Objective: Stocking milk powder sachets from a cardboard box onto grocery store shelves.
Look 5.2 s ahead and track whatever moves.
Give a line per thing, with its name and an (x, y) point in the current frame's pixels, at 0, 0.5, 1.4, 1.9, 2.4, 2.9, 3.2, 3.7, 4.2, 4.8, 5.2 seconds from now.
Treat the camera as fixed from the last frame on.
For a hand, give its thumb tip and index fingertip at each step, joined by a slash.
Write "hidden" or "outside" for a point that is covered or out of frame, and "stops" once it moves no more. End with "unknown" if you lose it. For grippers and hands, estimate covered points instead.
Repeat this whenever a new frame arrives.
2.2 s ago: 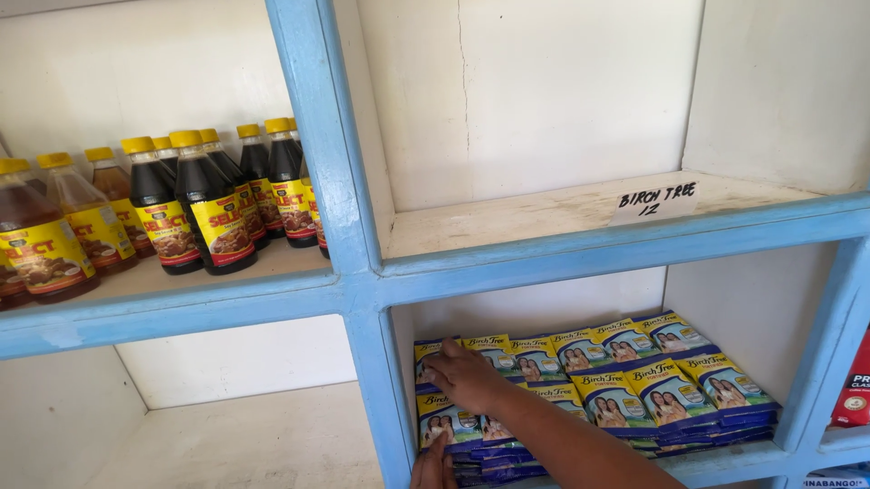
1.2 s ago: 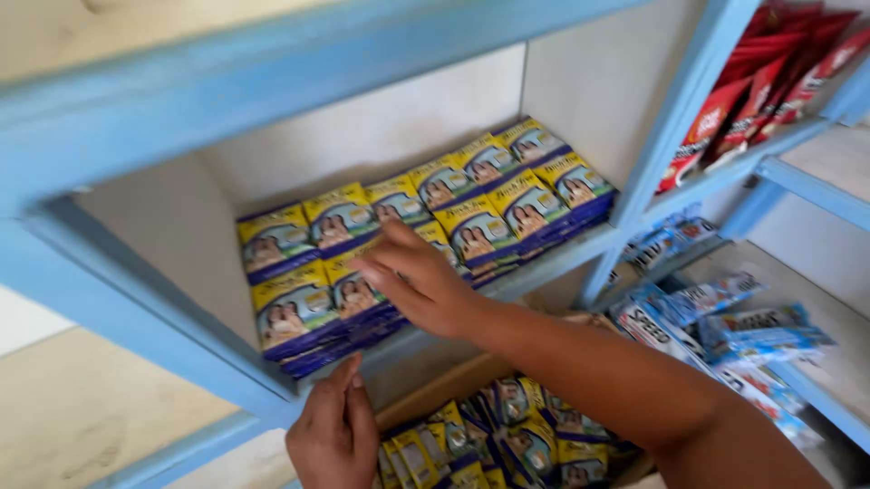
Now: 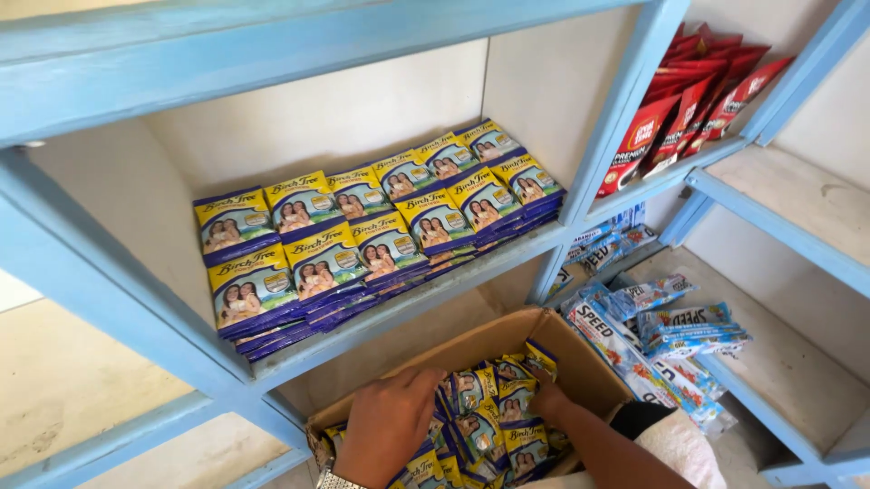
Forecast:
yellow Birch Tree twin sachet strip: hidden (497, 351) (478, 383) (461, 379) (451, 389) (449, 381) (454, 386) (490, 361) (504, 359) (472, 388) (415, 355)
left hand: (431, 396)/(438, 376) (438, 393)/(440, 370) (461, 396)/(460, 375) (449, 377)/(448, 362) (415, 356)/(422, 367) (409, 356)/(418, 368) (408, 360)/(417, 369) (451, 388)/(456, 374) (464, 402)/(453, 398) (454, 402)/(458, 374) (380, 357)/(390, 333)
right hand: (528, 401)/(532, 371) (516, 369)/(507, 325) (497, 366)/(486, 341) (467, 397)/(468, 357) (453, 396)/(450, 360) (447, 379)/(447, 354) (470, 370)/(462, 352) (545, 296)/(525, 289) (554, 283)/(533, 280) (505, 317)/(489, 311) (455, 411)/(443, 375)

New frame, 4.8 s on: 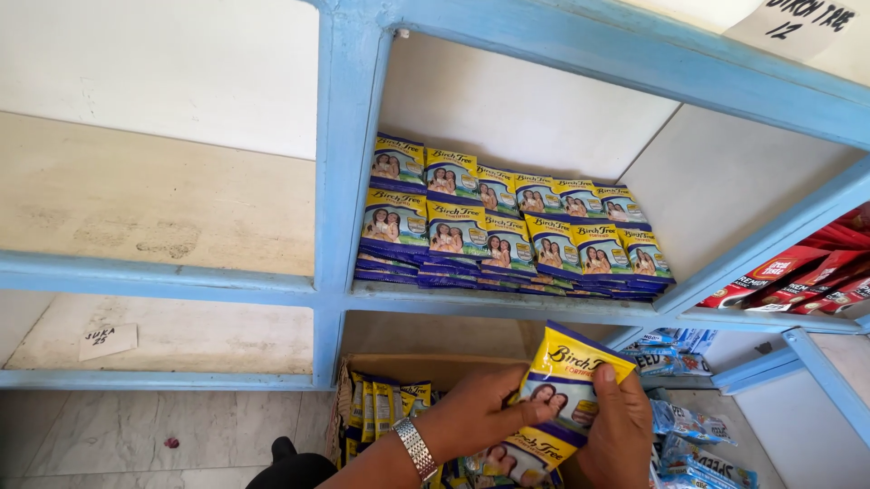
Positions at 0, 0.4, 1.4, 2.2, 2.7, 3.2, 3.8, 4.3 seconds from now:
yellow Birch Tree twin sachet strip: (555, 414) (510, 358) (486, 346) (525, 370) (583, 341) (507, 292) (511, 222) (513, 222)
left hand: (550, 415)/(552, 394) (501, 342)/(510, 327) (465, 317)/(479, 301) (509, 347)/(517, 336) (533, 390)/(522, 376) (461, 325)/(454, 313) (465, 278)/(471, 260) (482, 282)/(486, 262)
right hand: (610, 370)/(592, 356) (511, 428)/(510, 391) (535, 441)/(523, 452) (522, 423)/(523, 389) (623, 337)/(613, 331) (558, 286)/(558, 290) (542, 199)/(548, 211) (535, 200)/(536, 208)

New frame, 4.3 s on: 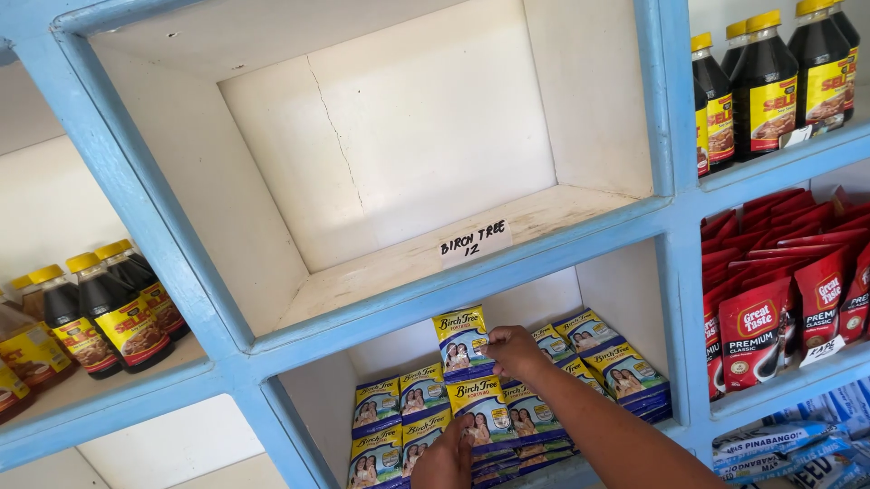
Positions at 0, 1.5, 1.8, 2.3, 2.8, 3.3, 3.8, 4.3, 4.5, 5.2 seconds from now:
yellow Birch Tree twin sachet strip: (470, 375) (482, 392) (481, 387) (469, 374) stops
left hand: (468, 439)/(467, 419) outside outside outside outside outside outside outside/(507, 466) outside outside
right hand: (480, 348)/(486, 354) (446, 398)/(457, 362) (443, 393)/(451, 359) (552, 447)/(545, 442) outside outside outside outside outside outside

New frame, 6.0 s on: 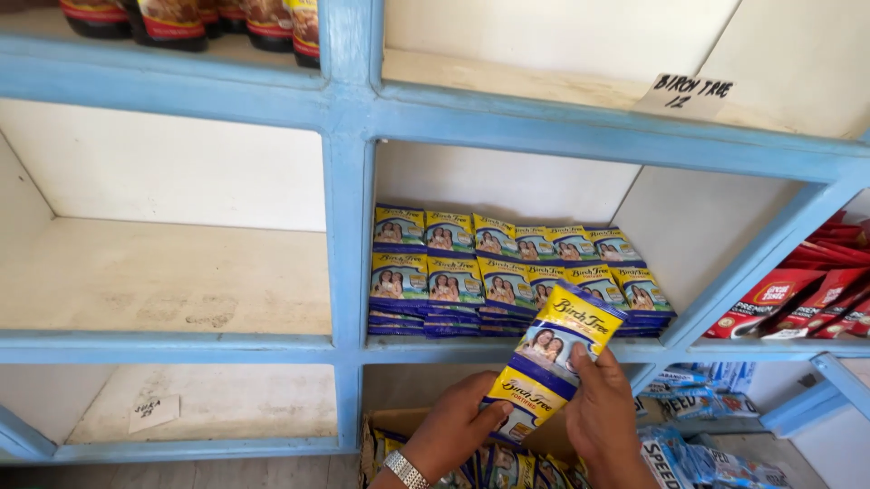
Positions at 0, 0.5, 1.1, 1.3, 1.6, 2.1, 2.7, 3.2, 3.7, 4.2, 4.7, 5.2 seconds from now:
yellow Birch Tree twin sachet strip: (546, 369) (511, 329) (590, 282) (618, 253) (625, 241) (614, 250) (598, 269) (628, 260) stops
yellow Birch Tree twin sachet strip: hidden hidden hidden hidden hidden hidden hidden hidden hidden (583, 455) (542, 433) (534, 411)
left hand: (508, 405)/(506, 390) (469, 375)/(468, 349) (569, 341)/(564, 310) (608, 311)/(602, 286) (628, 292)/(623, 270) (624, 302)/(626, 285) (605, 348)/(609, 336) (510, 406)/(515, 398) (499, 425)/(502, 416) (500, 422)/(505, 410) (530, 424)/(532, 417) (520, 389)/(516, 395)
right hand: (577, 350)/(569, 336) (536, 318)/(531, 315) (612, 267)/(608, 266) (637, 235)/(633, 235) (639, 218)/(646, 213) (638, 233)/(638, 228) (582, 265)/(588, 250) (632, 296)/(627, 287) (583, 479)/(587, 452) (593, 466)/(580, 453) (556, 418)/(549, 395) (569, 394)/(559, 399)

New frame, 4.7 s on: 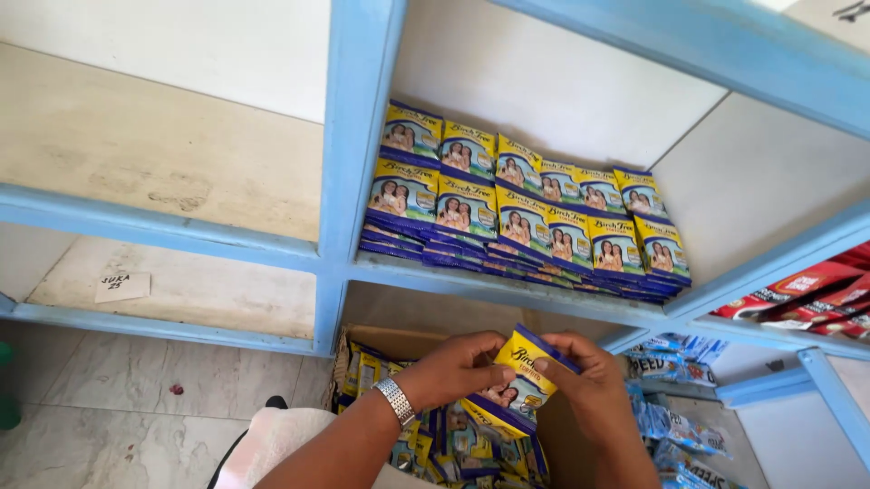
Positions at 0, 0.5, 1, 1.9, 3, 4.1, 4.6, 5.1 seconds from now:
yellow Birch Tree twin sachet strip: (519, 382) (517, 360) (518, 372) (483, 406) (577, 349) (558, 350) (520, 368) (575, 304)
left hand: (510, 373)/(514, 365) (510, 336)/(502, 340) (515, 345)/(500, 351) (501, 325)/(483, 345) (522, 376)/(517, 369) (504, 373)/(511, 360) unknown
right hand: (537, 368)/(534, 345) (559, 350)/(547, 353) (503, 379)/(509, 353) (496, 397)/(495, 374) (589, 347)/(588, 329) (581, 367)/(575, 363) (542, 376)/(523, 369) (639, 294)/(629, 293)

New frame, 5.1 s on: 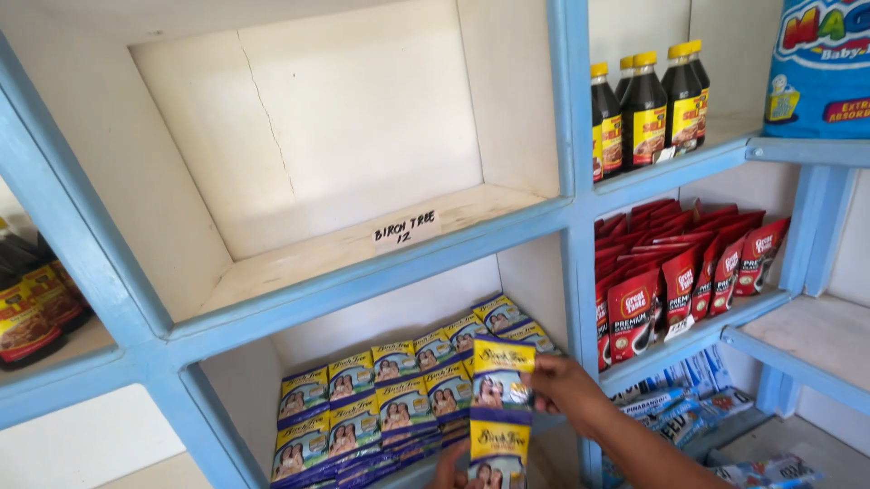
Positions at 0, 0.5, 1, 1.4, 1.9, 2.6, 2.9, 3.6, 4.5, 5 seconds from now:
yellow Birch Tree twin sachet strip: (500, 414) (496, 316) (494, 316) (491, 338) (498, 331) (503, 319) stops
left hand: (479, 468)/(463, 438) (500, 367)/(499, 352) (513, 362)/(508, 349) (513, 365)/(512, 359) (516, 399)/(520, 387) outside outside outside outside outside
right hand: (523, 377)/(521, 379) (497, 275)/(498, 267) (502, 280)/(499, 274) (479, 322)/(475, 315) (479, 341)/(483, 312) (507, 481)/(506, 474) outside outside outside outside

